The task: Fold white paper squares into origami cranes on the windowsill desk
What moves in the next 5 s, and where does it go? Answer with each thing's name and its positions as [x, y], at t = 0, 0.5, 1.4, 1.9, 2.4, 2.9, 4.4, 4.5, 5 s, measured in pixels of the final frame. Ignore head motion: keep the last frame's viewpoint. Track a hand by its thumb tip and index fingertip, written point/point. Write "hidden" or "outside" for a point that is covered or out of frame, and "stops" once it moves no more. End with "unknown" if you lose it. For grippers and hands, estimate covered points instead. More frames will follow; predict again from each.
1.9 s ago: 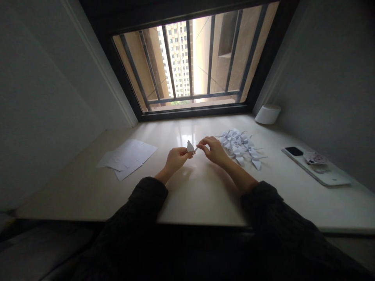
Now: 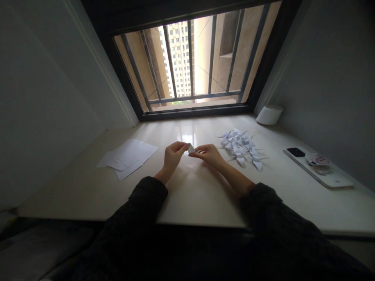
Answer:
white origami crane: [192, 150] [193, 147] [194, 146] [195, 144] stops
left hand: [189, 145]/[188, 147] [182, 141]/[183, 142] [187, 145]/[187, 144] [187, 145]/[187, 144] [186, 145]/[187, 144] [189, 147]/[189, 147] [186, 144]/[186, 145] [186, 144]/[187, 144] [193, 149]/[192, 148]
right hand: [190, 155]/[191, 155] [191, 152]/[192, 151] [191, 151]/[192, 151] [191, 148]/[193, 151] [191, 151]/[192, 150] [191, 152]/[192, 152] [191, 149]/[194, 153] stops

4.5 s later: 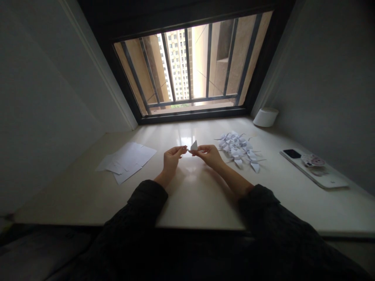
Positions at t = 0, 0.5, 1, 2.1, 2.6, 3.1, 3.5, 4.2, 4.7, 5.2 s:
left hand: [185, 147]/[186, 147] [192, 152]/[191, 151] [190, 151]/[191, 151] [188, 151]/[188, 153] [194, 152]/[194, 149] [190, 151]/[191, 149] [192, 149]/[191, 145] [191, 146]/[189, 152] stops
right hand: [191, 151]/[193, 155] [192, 150]/[193, 154] [194, 148]/[193, 149] [194, 150]/[194, 152] [192, 150]/[192, 150] [193, 147]/[193, 148] [193, 147]/[192, 147] [195, 143]/[195, 151] stops

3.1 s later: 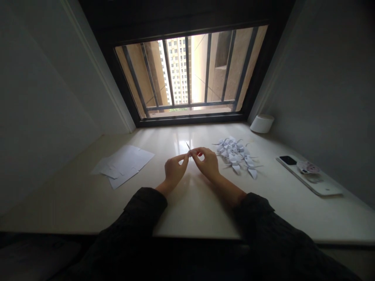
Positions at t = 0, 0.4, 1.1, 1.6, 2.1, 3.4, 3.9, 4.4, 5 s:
left hand: [189, 156]/[190, 154] [191, 154]/[190, 150] [190, 151]/[188, 157] [190, 150]/[189, 159] [189, 149]/[189, 159] [183, 148]/[186, 158] [183, 148]/[186, 158] [188, 150]/[188, 160] [186, 147]/[186, 158]
right hand: [192, 152]/[192, 153] [192, 152]/[191, 152] [194, 148]/[193, 156] [193, 149]/[193, 156] [195, 148]/[195, 157] [197, 147]/[196, 157] [198, 147]/[196, 157] [194, 149]/[194, 158] [195, 148]/[193, 157]

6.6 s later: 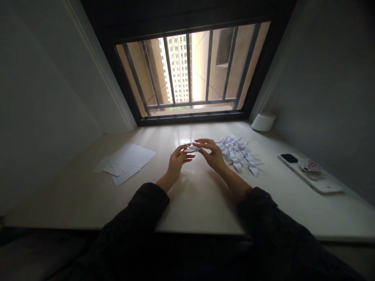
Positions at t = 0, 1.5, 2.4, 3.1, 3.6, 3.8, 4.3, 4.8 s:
white origami crane: [193, 148] [198, 153] [199, 156] [198, 156] [192, 151] [190, 150] [195, 151] [193, 152]
left hand: [188, 149]/[190, 146] [194, 152]/[195, 151] [195, 154]/[197, 153] [195, 153]/[197, 151] [188, 149]/[190, 146] [186, 148]/[186, 143] [192, 154]/[192, 146] [193, 155]/[191, 148]
right hand: [198, 148]/[194, 144] [199, 151]/[193, 146] [200, 151]/[198, 153] [201, 153]/[202, 158] [196, 151]/[195, 157] [196, 147]/[193, 158] [194, 149]/[194, 157] [194, 151]/[196, 160]

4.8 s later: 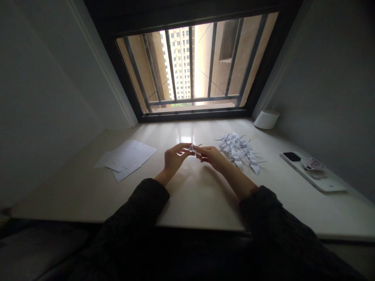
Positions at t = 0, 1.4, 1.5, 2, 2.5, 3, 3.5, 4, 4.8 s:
left hand: [193, 152]/[191, 145] [190, 151]/[190, 144] [190, 150]/[190, 144] [190, 150]/[190, 145] [188, 150]/[188, 144] [189, 150]/[189, 144] [187, 149]/[187, 143] [190, 150]/[188, 142] [194, 153]/[185, 136]
right hand: [194, 147]/[196, 157] [191, 151]/[191, 156] [191, 150]/[191, 156] [190, 155]/[191, 155] [190, 155]/[190, 152] [190, 153]/[192, 154] [189, 158]/[189, 156] [199, 146]/[199, 143] [207, 141]/[206, 143]

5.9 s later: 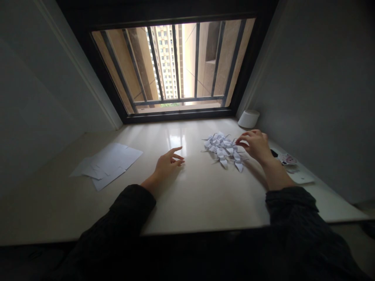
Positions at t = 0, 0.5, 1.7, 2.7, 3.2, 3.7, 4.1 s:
white folded paper triangle: hidden hidden [111, 162] [161, 150] [167, 148] [173, 148] [175, 149]
left hand: [184, 161]/[182, 148] [183, 159]/[181, 148] [127, 161]/[113, 157] [166, 147]/[158, 147] [170, 146]/[167, 145] [170, 147]/[171, 144] [171, 146]/[168, 140]
right hand: [237, 143]/[237, 143] [242, 134]/[243, 134] [175, 166]/[175, 165] [170, 158]/[174, 154] [176, 153]/[178, 153] [181, 150]/[183, 143] [182, 150]/[183, 144]

